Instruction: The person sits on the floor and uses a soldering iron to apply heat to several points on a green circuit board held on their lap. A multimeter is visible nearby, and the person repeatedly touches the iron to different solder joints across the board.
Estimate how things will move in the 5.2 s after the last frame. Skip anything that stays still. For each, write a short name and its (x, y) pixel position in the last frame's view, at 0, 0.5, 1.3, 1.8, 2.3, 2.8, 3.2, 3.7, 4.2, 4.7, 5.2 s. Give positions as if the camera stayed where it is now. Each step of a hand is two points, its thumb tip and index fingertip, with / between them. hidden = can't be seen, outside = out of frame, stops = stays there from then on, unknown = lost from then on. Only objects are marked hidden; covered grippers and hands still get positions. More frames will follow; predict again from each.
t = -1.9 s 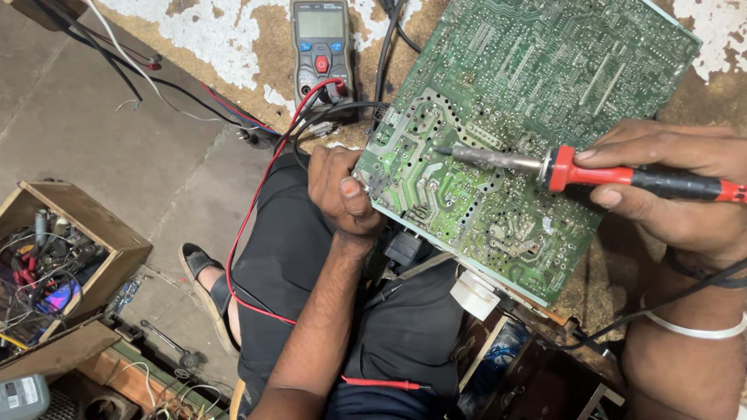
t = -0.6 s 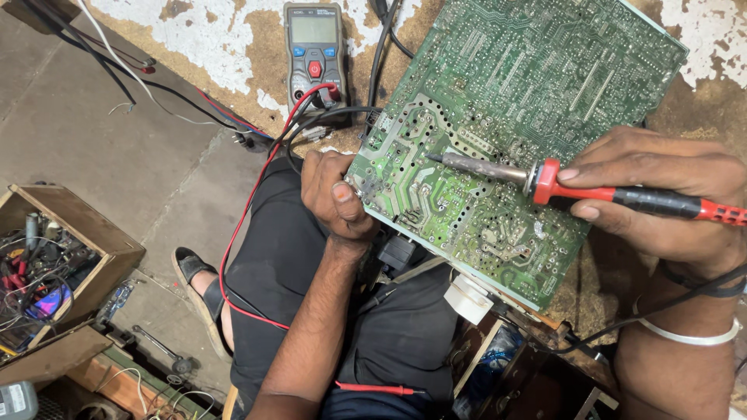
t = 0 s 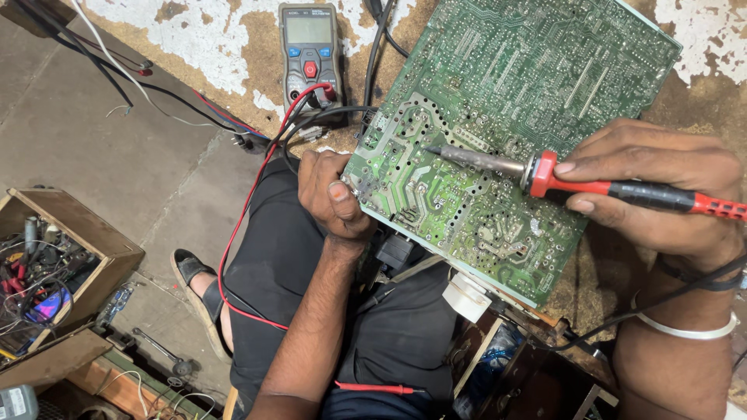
red and black soldering iron: (565, 182) (563, 162) (573, 162) (588, 159) (664, 147) (612, 137) (605, 127) (645, 134) (637, 138) (668, 142) (685, 134)
green circuit board: (511, 128) (520, 112) (533, 117) (547, 114) (616, 103) (576, 99) (569, 89) (604, 94) (596, 99) (622, 104) (640, 95)
left hand: (337, 182)/(355, 163) (362, 162)/(376, 146) (391, 161)/(399, 148) (402, 159)/(410, 146) (467, 148)/(464, 137) (452, 138)/(453, 129) (444, 128)/(446, 121) (471, 135)/(469, 127) (467, 138)/(464, 129) (491, 144)/(486, 135) (506, 135)/(499, 126)
right hand: (564, 203)/(565, 170) (565, 185)/(565, 153) (576, 179)/(576, 150) (592, 174)/(593, 145) (663, 162)/(667, 134) (615, 149)/(616, 126) (607, 140)/(608, 117) (645, 149)/(647, 123) (639, 152)/(640, 126) (670, 154)/(671, 130) (689, 148)/(689, 123)

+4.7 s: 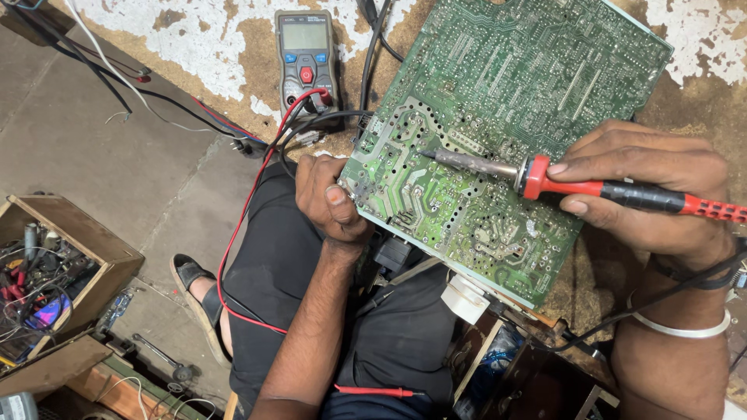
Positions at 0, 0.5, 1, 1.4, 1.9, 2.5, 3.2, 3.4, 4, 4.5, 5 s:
red and black soldering iron: (558, 184) (576, 175) (617, 172) (617, 166) (584, 167) (565, 161) (572, 156) (583, 155) (581, 176) (516, 196) (545, 160)
green circuit board: (505, 131) (525, 120) (558, 116) (563, 113) (535, 117) (517, 114) (528, 111) (533, 111) (534, 124) (462, 152) (496, 120)
left hand: (334, 187)/(355, 168) (348, 176)/(367, 158) (370, 178)/(386, 158) (381, 174)/(392, 156) (366, 173)/(381, 156) (355, 167)/(369, 152) (375, 160)/(387, 147) (378, 161)/(390, 148) (375, 175)/(388, 159) (304, 204)/(327, 182) (359, 164)/(371, 151)
right hand: (560, 202)/(561, 169) (582, 195)/(581, 160) (619, 191)/(623, 155) (623, 186)/(621, 151) (588, 185)/(589, 152) (568, 182)/(570, 148) (578, 172)/(579, 143) (581, 172)/(584, 141) (586, 193)/(585, 163) (517, 210)/(520, 180) (543, 173)/(545, 147)

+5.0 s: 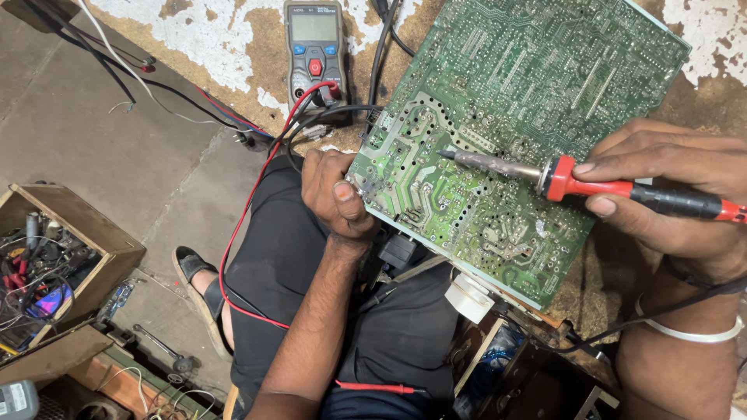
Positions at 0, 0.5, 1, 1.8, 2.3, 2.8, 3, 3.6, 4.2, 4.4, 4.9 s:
red and black soldering iron: (581, 184) (553, 196) (531, 204) (536, 189) (512, 184) (515, 199) (508, 199) (525, 206) (500, 180) (498, 187) (469, 164)
green circuit board: (518, 129) (505, 148) (483, 156) (486, 141) (470, 142) (475, 152) (470, 155) (486, 160) (464, 137) (459, 141) (428, 123)
left hand: (342, 181)/(361, 162) (348, 197)/(362, 176) (331, 204)/(349, 183) (340, 186)/(356, 169) (330, 186)/(348, 168) (335, 194)/(351, 178) (332, 195)/(349, 179) (350, 201)/(362, 182) (345, 175)/(357, 161) (340, 178)/(353, 165) (318, 159)/(333, 149)
right hand: (578, 201)/(582, 168) (555, 211)/(559, 183) (534, 217)/(538, 189) (537, 202)/(538, 173) (513, 200)/(515, 170) (517, 215)/(519, 182) (514, 214)/(515, 183) (528, 220)/(530, 191) (502, 194)/(502, 170) (500, 199)/(496, 176) (472, 177)/(471, 155)

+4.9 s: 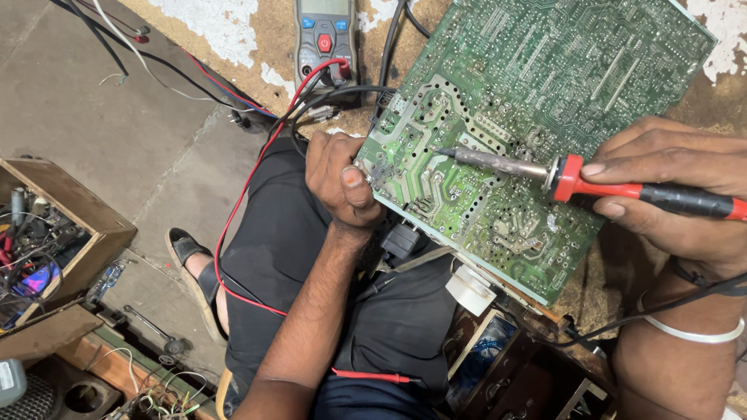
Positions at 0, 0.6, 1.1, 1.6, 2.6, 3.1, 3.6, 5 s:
red and black soldering iron: (589, 184) (641, 185) (658, 195) (711, 193) outside (702, 174) outside (721, 168)
green circuit board: (531, 118) (588, 122) (606, 133) (658, 131) (722, 126) (661, 119) (708, 110) (685, 113)
left hand: (352, 167)/(366, 150) (415, 169)/(418, 150) (432, 179)/(432, 158) (479, 177)/(472, 156) (534, 174)/(517, 153) (508, 159)/(495, 145) (554, 151)/(535, 137) (541, 148)/(524, 137)
right hand: (595, 205)/(595, 170) (650, 204)/(653, 166) (659, 211)/(662, 177) (711, 212)/(715, 174) outside (704, 190)/(709, 160) outside (726, 187)/(727, 162)

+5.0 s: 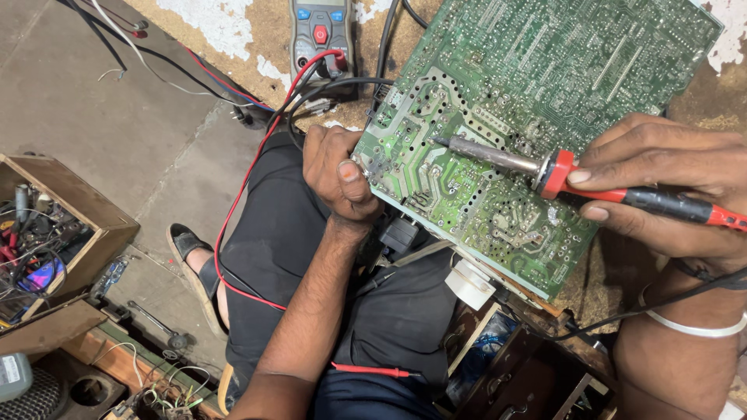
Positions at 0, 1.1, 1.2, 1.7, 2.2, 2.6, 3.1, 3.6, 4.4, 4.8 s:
red and black soldering iron: (578, 184) (536, 159) (538, 159) (536, 153) (554, 155) (559, 156) (570, 149) (565, 147) (580, 152) (574, 155)
green circuit board: (531, 112) (482, 97) (482, 98) (477, 90) (503, 87) (509, 89) (515, 85) (520, 82) (539, 85) (532, 88)
left hand: (349, 160)/(365, 143) (315, 143)/(336, 128) (318, 144)/(338, 129) (307, 137)/(331, 124) (331, 137)/(351, 123) (334, 138)/(354, 124) (348, 133)/(363, 120) (352, 127)/(368, 115) (370, 132)/(381, 121) (359, 135)/(372, 123)
right hand: (587, 208)/(581, 176) (540, 179)/(538, 142) (545, 180)/(543, 144) (540, 171)/(540, 136) (558, 174)/(558, 141) (561, 176)/(561, 143) (571, 169)/(571, 136) (569, 166)/(570, 134) (577, 168)/(584, 136) (578, 169)/(580, 135)

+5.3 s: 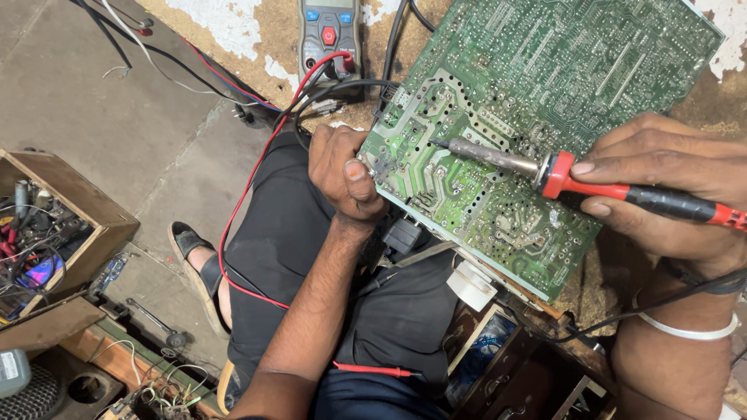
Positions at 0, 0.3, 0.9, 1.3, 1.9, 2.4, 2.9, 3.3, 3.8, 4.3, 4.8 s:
red and black soldering iron: (579, 184) (594, 190) (622, 226) (649, 221) (737, 232) outside outside outside (645, 196) (637, 183) (636, 182)
green circuit board: (537, 115) (539, 119) (551, 139) (568, 123) (647, 120) (672, 138) (677, 133) (669, 140) (583, 126) (583, 116) (582, 113)
left hand: (357, 160)/(371, 141) (346, 168)/(363, 149) (317, 197)/(345, 168) (305, 187)/(339, 158) (346, 196)/(372, 160) (392, 208)/(403, 170) (402, 203)/(413, 168) (407, 206)/(414, 171) (390, 175)/(399, 154) (403, 161)/(411, 144) (401, 157)/(409, 141)
right hand: (580, 198)/(586, 165) (593, 210)/(600, 173) (622, 247)/(629, 203) (656, 247)/(664, 199) (744, 261)/outside outside outside outside (644, 220)/(649, 181) (644, 207)/(645, 172) (645, 207)/(639, 177)

